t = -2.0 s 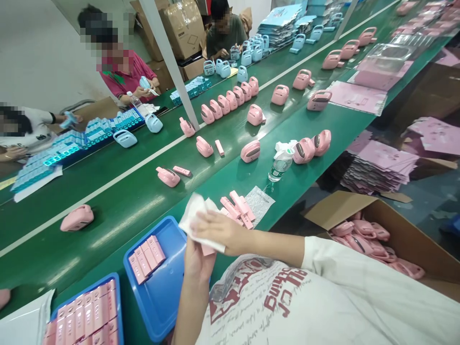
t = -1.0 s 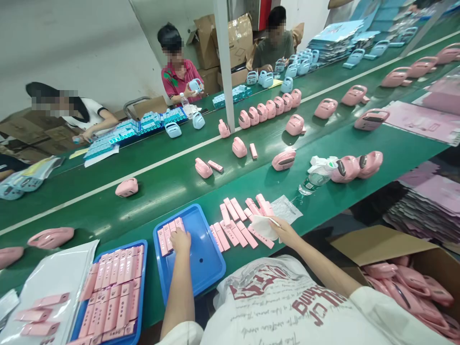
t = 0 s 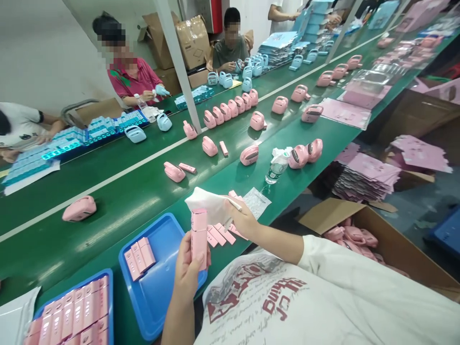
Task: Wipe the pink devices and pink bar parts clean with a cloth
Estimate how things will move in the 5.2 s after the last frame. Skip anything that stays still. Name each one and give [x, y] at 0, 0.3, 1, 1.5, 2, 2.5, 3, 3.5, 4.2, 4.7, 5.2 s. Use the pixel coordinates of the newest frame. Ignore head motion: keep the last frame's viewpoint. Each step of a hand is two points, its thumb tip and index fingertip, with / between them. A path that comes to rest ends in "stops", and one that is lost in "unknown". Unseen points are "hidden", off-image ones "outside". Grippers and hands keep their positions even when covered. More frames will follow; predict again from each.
white cloth: [208, 204] [199, 237] [224, 197] [219, 202] [225, 261] [231, 245] [230, 241] [228, 204] [203, 236] [219, 203] [216, 240]
pink bar part: [199, 238] [203, 230] [212, 213] [208, 226] [194, 240] [194, 245] [194, 245] hidden hidden hidden hidden
pink bar part: [147, 252] [147, 252] [147, 252] [147, 252] [147, 252] [147, 252] [165, 243] [200, 220] [196, 227] [192, 233] [201, 222]
left hand: [203, 250]/[198, 231] [176, 241]/[201, 226] [211, 219]/[215, 206] [195, 225]/[214, 217] [199, 238]/[193, 234] [179, 230]/[176, 229] [171, 239]/[167, 240] [210, 229]/[200, 218] [174, 231]/[199, 218] [187, 232]/[203, 225] [207, 226]/[208, 228]
right hand: [224, 198]/[206, 199] [214, 263]/[194, 264] [229, 182]/[226, 187] [227, 196]/[212, 197] [227, 251]/[221, 254] [233, 236]/[229, 242] [232, 224]/[230, 231] [237, 195]/[232, 194] [217, 249]/[205, 256] [226, 190]/[218, 190] [219, 246]/[214, 248]

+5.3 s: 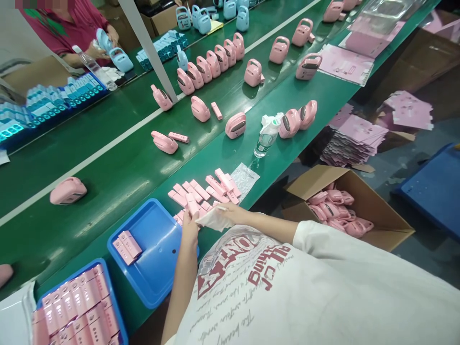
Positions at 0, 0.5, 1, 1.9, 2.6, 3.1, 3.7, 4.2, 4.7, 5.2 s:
white cloth: [214, 219] [232, 200] [221, 216] [191, 223] [220, 179] [221, 193] [210, 229] [227, 214] [261, 182] [187, 202]
pink bar part: [193, 205] [176, 200] [176, 201] hidden hidden hidden hidden hidden hidden hidden
pink bar part: [130, 245] [130, 245] [138, 238] hidden [194, 202] [181, 209] [178, 219] [175, 224] [180, 213] [186, 214]
left hand: [197, 208]/[197, 207] [179, 199]/[174, 198] [144, 225]/[145, 221] [161, 225]/[190, 207] [192, 196]/[212, 192] [183, 205]/[192, 202] [175, 220]/[188, 219] [167, 221]/[178, 218] [169, 211]/[184, 205] [194, 208]/[200, 206]
right hand: [212, 212]/[210, 217] [232, 186]/[229, 192] [223, 203]/[221, 202] [201, 243]/[181, 251] [226, 165]/[219, 169] [218, 198]/[204, 194] [192, 236]/[183, 234] [222, 204]/[221, 205] [259, 176]/[254, 171] [201, 224]/[183, 219]

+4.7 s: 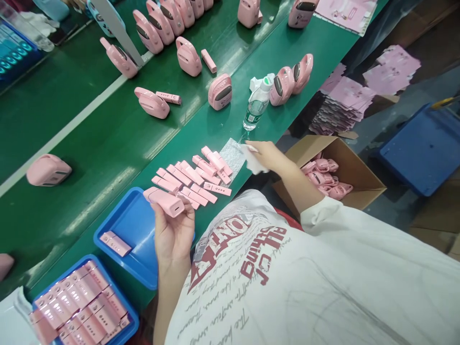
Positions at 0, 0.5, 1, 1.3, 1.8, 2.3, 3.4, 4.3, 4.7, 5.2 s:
white cloth: [252, 158] [169, 189] [174, 182] [171, 213] [181, 195] [205, 183] [229, 142] [226, 143] [204, 146] [155, 152]
pink bar part: [165, 201] [172, 202] [179, 202] [171, 201] [155, 200] [150, 195] [219, 136] [218, 150] stops
pink speaker with handle: [49, 170] [49, 170] [49, 170] [49, 170] [49, 170] [49, 170] [62, 139] hidden hidden [145, 178]
left hand: [149, 201]/[166, 192] [180, 194]/[186, 191] [175, 200]/[188, 198] [153, 207]/[169, 196] [151, 202]/[170, 199] [136, 195]/[170, 186] [92, 130]/[79, 128] unknown
right hand: [249, 151]/[243, 147] [188, 210]/[167, 208] [179, 202]/[166, 188] [189, 230]/[169, 222] [190, 188]/[187, 192] [183, 175]/[188, 175] [213, 130]/[217, 132] [221, 137]/[219, 138] unknown

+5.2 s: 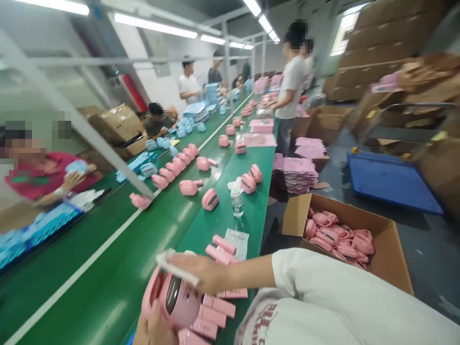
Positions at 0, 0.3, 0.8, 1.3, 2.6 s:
white cloth: [176, 267] [188, 252] [223, 297] [210, 267] [224, 275]
pink speaker with handle: [172, 297] [170, 306] [183, 326] [184, 317] [200, 312]
left hand: [161, 291]/[159, 276] [147, 319]/[147, 295] outside/[153, 303] [217, 330]/[163, 308] [221, 335]/[176, 301]
right hand: [182, 305]/[164, 282] [196, 269]/[178, 273] [209, 314]/[183, 273] [217, 299]/[194, 269] [231, 284]/[210, 288]

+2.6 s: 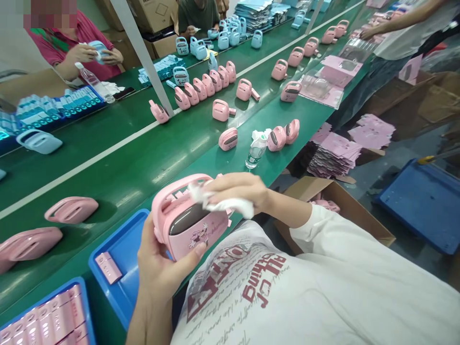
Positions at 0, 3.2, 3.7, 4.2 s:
white cloth: [224, 202] hidden hidden [269, 129]
pink speaker with handle: [191, 219] [147, 226] [129, 235] [142, 219]
left hand: [204, 240]/[171, 202] [151, 232]/[126, 225] [136, 241]/[100, 236] [155, 226]/[113, 219]

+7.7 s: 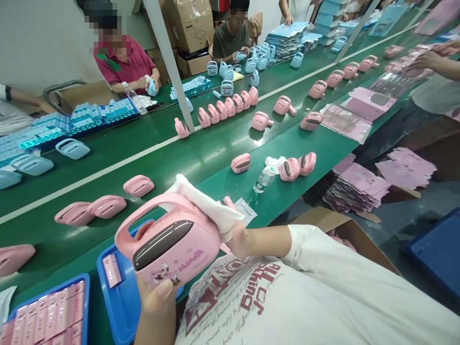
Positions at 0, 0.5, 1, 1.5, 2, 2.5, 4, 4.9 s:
white cloth: [207, 205] [164, 224] [159, 219] [213, 188] [212, 181] [200, 164] [208, 195] [228, 187]
pink speaker with handle: [171, 243] [183, 201] [172, 195] [190, 203] [197, 191] [190, 151] [194, 150] [194, 150]
pink speaker with handle: [138, 186] [138, 186] [138, 186] [138, 186] [138, 186] [152, 175] [197, 195] [208, 181]
pink speaker with handle: [107, 206] [107, 206] [107, 206] [107, 206] [107, 206] [107, 206] [139, 197] [196, 199]
left hand: [166, 271]/[157, 228] [178, 219]/[172, 203] [171, 208]/[189, 204] [179, 206]/[190, 201] [194, 200]/[194, 199] [150, 183]/[143, 175] [139, 194]/[139, 191] [195, 196]/[199, 192]
right hand: [232, 224]/[181, 221] [173, 228]/[156, 221] [179, 227]/[162, 226] [204, 172]/[205, 181] [198, 183]/[198, 183] [193, 158]/[195, 152] [208, 200]/[201, 196] [222, 182]/[217, 181]

